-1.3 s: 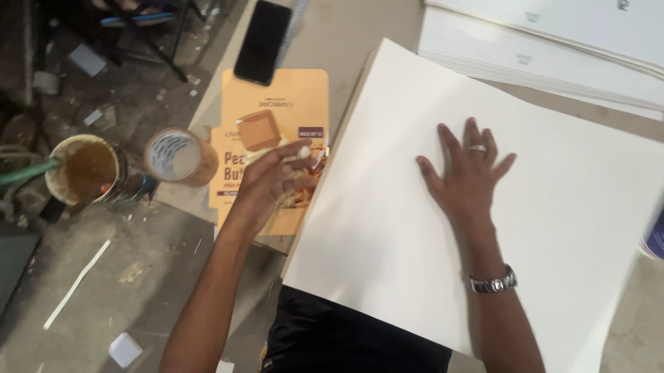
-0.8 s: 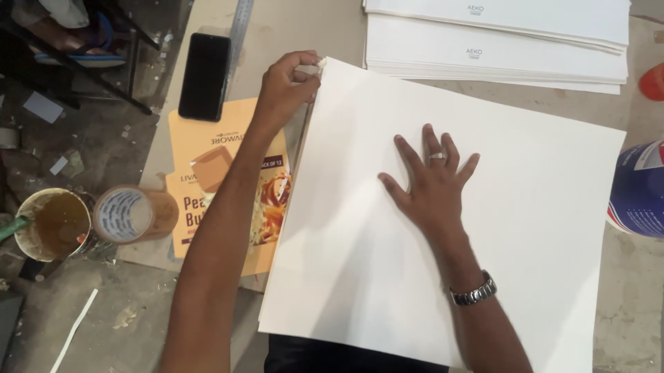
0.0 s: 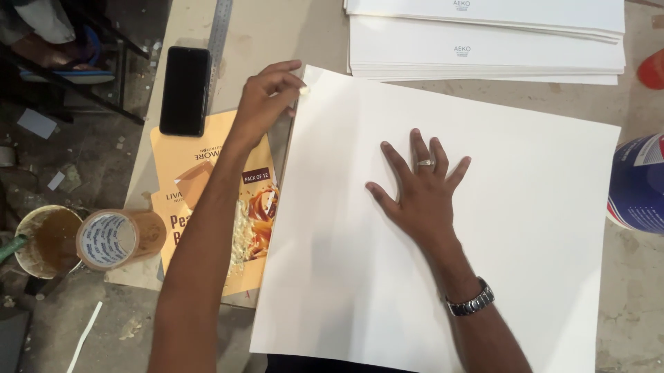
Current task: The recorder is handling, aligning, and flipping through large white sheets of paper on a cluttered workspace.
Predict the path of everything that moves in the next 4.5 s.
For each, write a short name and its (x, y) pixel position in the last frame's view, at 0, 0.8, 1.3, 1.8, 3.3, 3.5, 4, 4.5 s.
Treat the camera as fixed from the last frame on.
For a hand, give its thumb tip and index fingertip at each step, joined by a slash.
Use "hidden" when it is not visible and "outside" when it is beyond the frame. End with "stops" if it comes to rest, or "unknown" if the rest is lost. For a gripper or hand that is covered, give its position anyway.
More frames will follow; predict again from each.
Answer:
large white paper sheet: (441, 230) (438, 233) (438, 237) (440, 230) (427, 240) (428, 238) (439, 228) (444, 229)
left hand: (296, 89)/(302, 85) (295, 83)/(305, 74) (293, 95)/(302, 90) (276, 174)/(287, 166) (242, 338)/(252, 335) (244, 330)/(250, 328) (267, 124)/(299, 102) (282, 91)/(308, 90)

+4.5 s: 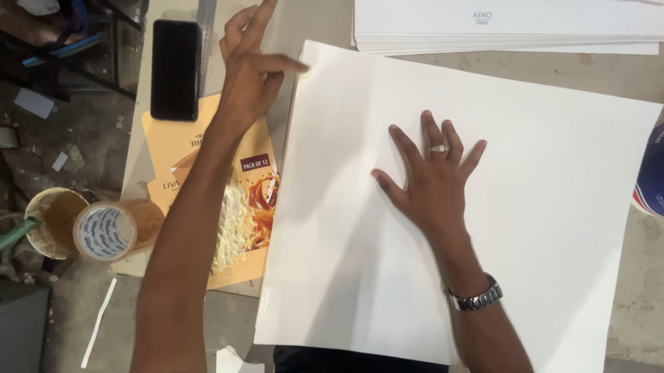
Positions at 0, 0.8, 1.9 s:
large white paper sheet: (456, 212) (461, 220) (435, 260)
left hand: (277, 69)/(304, 67) (275, 139)/(296, 150) outside/(340, 336)
right hand: (374, 174)/(394, 132) (375, 178)/(395, 136) (407, 180)/(418, 158)

